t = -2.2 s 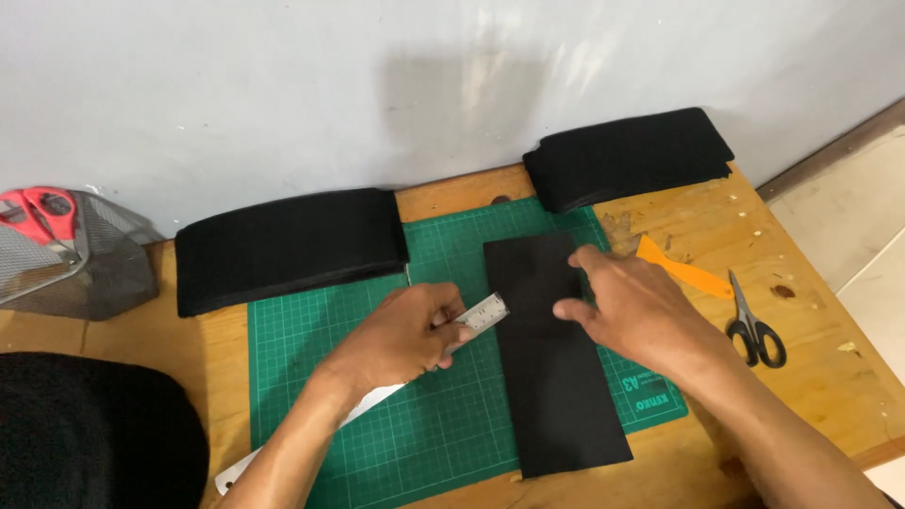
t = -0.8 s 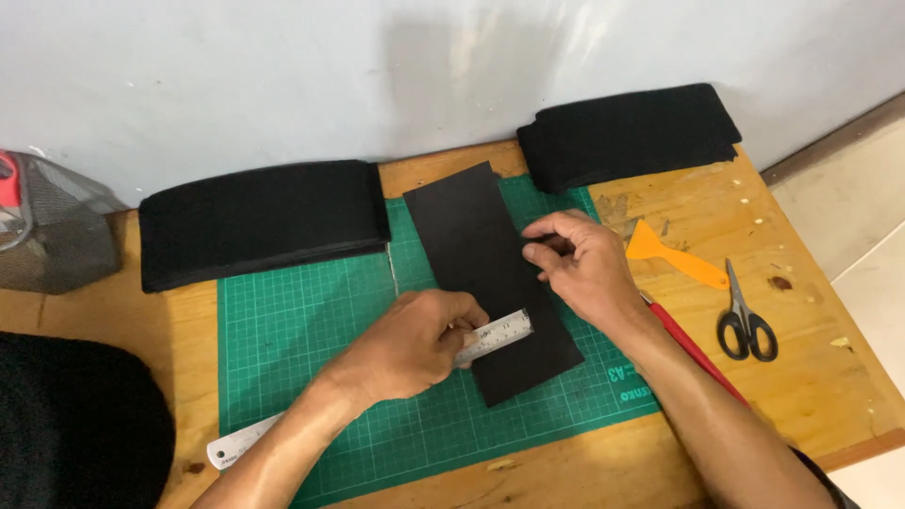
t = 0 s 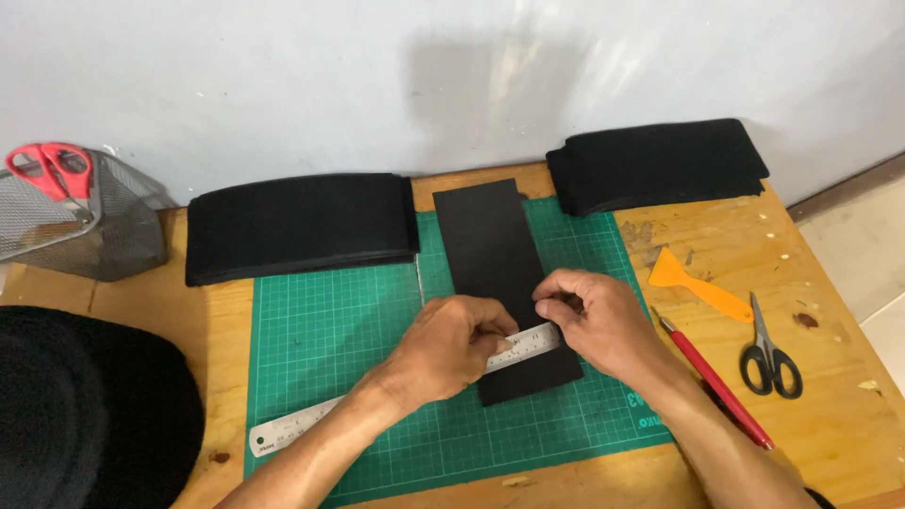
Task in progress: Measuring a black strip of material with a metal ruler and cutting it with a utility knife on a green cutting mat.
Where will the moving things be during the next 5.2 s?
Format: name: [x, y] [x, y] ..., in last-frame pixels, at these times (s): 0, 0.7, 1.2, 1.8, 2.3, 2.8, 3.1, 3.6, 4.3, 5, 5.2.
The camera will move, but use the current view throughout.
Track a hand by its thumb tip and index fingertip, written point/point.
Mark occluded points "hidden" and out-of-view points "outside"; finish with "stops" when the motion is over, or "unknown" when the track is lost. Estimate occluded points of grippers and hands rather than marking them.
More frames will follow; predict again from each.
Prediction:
left hand: [502, 344]/[518, 338] [486, 358]/[499, 343] [431, 199]/[419, 188] [435, 187]/[434, 173] [442, 192]/[442, 178] [440, 182]/[442, 169] [443, 183]/[442, 177] [441, 181]/[440, 178] [471, 196]/[454, 164] [461, 387]/[477, 373] [466, 394]/[477, 382]
right hand: [543, 306]/[536, 300] [550, 341]/[545, 338] [550, 338]/[546, 339] [544, 342]/[544, 344] [544, 345]/[546, 344] [542, 344]/[542, 346] [543, 344]/[544, 348] [544, 346]/[545, 347] [543, 343]/[544, 334] [556, 343]/[551, 343] [561, 341]/[554, 343]

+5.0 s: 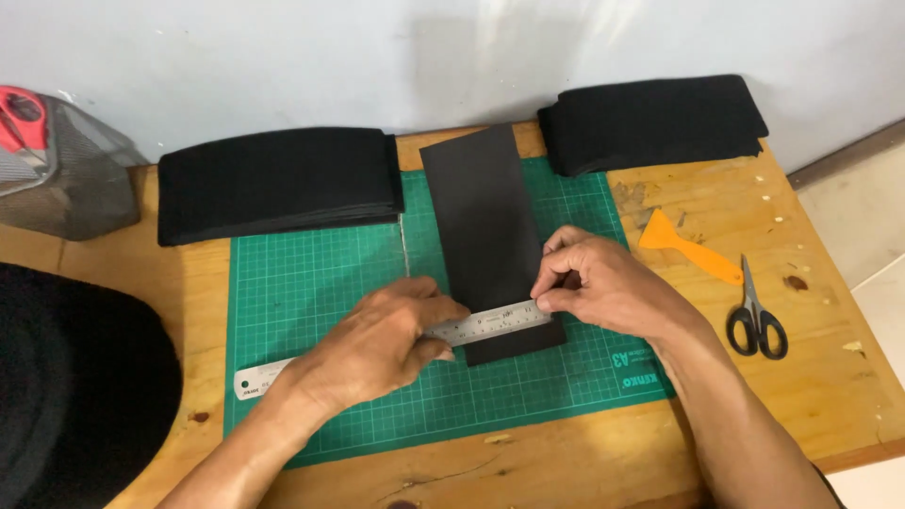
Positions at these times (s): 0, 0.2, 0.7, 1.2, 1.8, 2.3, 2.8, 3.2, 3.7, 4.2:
metal ruler: [397, 346] [403, 356] [412, 361] [412, 369] [407, 357] stops
left hand: [444, 348]/[461, 335] [449, 356]/[460, 343] [464, 366]/[479, 337] [466, 369]/[481, 340] [458, 355]/[473, 325] [456, 361]/[476, 329] [457, 359]/[478, 330] [456, 358]/[477, 332] [452, 354]/[474, 328] [444, 358]/[471, 328]
right hand: [542, 305]/[537, 306] [548, 304]/[540, 305] [546, 299]/[541, 300] [548, 316]/[541, 300] [541, 302]/[533, 278] stops

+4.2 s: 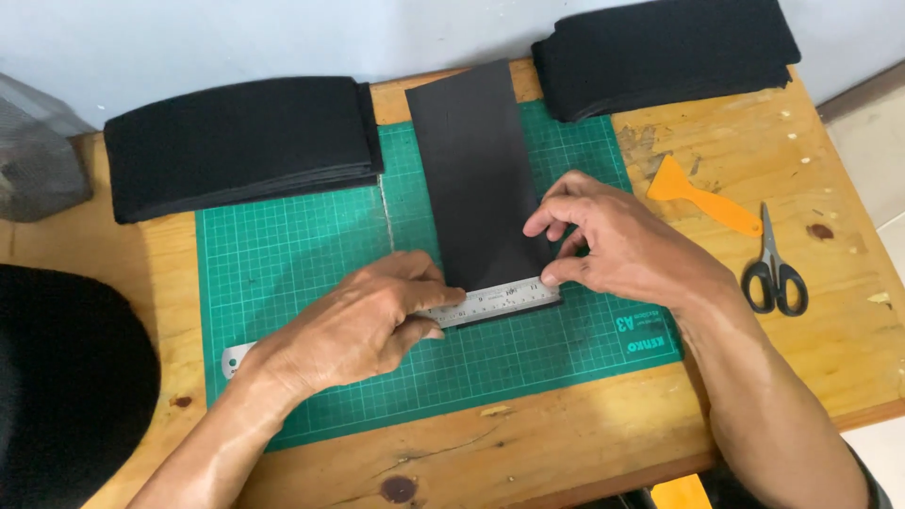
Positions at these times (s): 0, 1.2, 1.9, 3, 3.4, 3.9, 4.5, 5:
right hand: [542, 286]/[530, 245] [547, 280]/[532, 243] [563, 236]/[538, 241] [542, 284]/[536, 247] [542, 277]/[536, 245] [543, 277]/[536, 245] [543, 251]/[537, 244] [545, 269]/[536, 242]

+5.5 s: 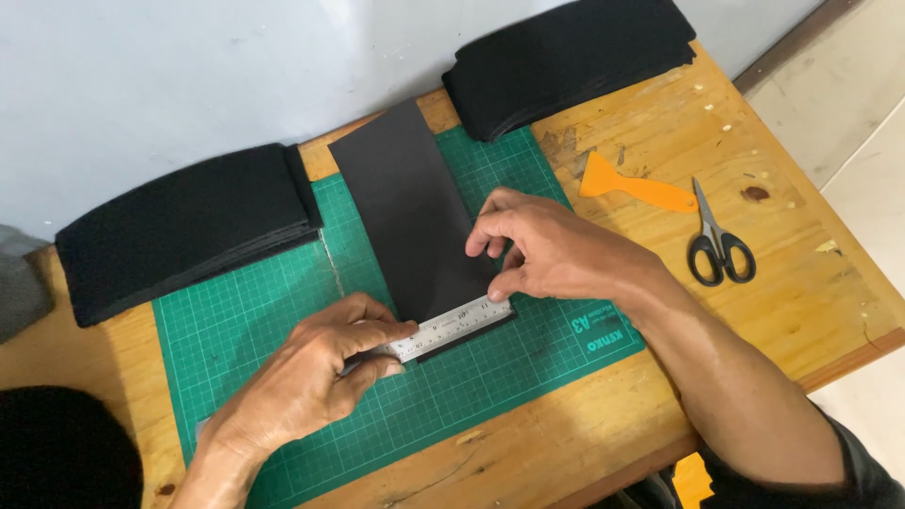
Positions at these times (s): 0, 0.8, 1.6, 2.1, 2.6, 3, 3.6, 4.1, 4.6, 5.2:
left hand: [395, 366]/[419, 330] [390, 365]/[417, 330] [411, 375]/[419, 333] [413, 358]/[442, 343] [410, 354]/[448, 338] [409, 355]/[445, 337] [391, 348]/[411, 342] [399, 358]/[414, 318] [400, 366]/[414, 324] [401, 366]/[415, 329]
right hand: [493, 301]/[475, 264] [491, 296]/[476, 264] [493, 296]/[478, 263] [506, 242]/[499, 232] [513, 291]/[521, 271] [509, 282]/[516, 270] [497, 300]/[506, 288] stops

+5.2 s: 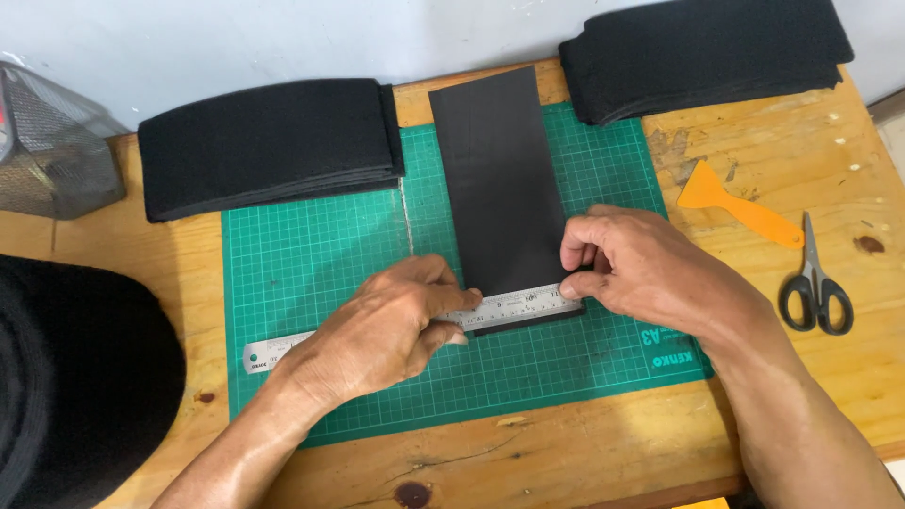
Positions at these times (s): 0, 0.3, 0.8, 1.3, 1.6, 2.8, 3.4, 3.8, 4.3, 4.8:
red utility knife: hidden hidden [805, 370] [805, 370] [788, 356] [717, 299] [534, 400] [523, 389] [513, 389] [511, 392]
left hand: [458, 334]/[478, 301] [458, 333]/[478, 300] [459, 331]/[483, 298] [448, 314]/[490, 301] [451, 313]/[474, 320] [427, 313]/[463, 342] [440, 309]/[445, 334] [448, 316]/[486, 316] [454, 317]/[490, 300] [453, 315]/[489, 298]
right hand: [569, 289]/[581, 282] [568, 289]/[580, 282] [571, 286]/[580, 277] [566, 285]/[574, 277] [567, 287]/[577, 279] [735, 311]/[749, 282] [525, 413]/[545, 365] [512, 403]/[519, 361] [507, 399]/[508, 359] [501, 399]/[505, 354]

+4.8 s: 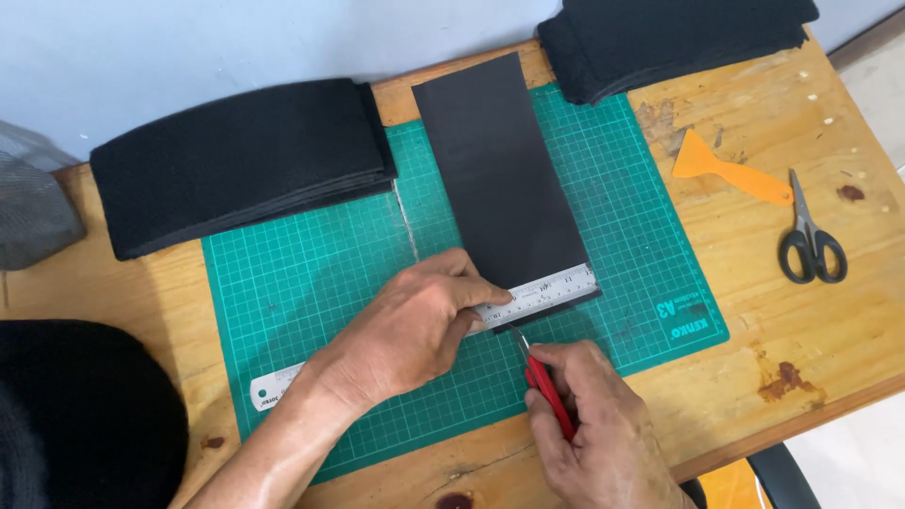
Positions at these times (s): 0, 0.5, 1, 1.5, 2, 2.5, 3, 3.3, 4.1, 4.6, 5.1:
red utility knife: [547, 389] [545, 390] [546, 391] [526, 381] [535, 391] [539, 386] [542, 381] [541, 381] [540, 384] [526, 384] [532, 387]
right hand: [535, 397]/[532, 351] [535, 393]/[533, 355] [531, 395]/[530, 355] [526, 396]/[517, 358] [533, 394]/[521, 348] [535, 389]/[528, 346] [531, 378]/[527, 343] [530, 381]/[526, 343] [530, 386]/[523, 343] [528, 390]/[512, 346] [530, 397]/[515, 351]

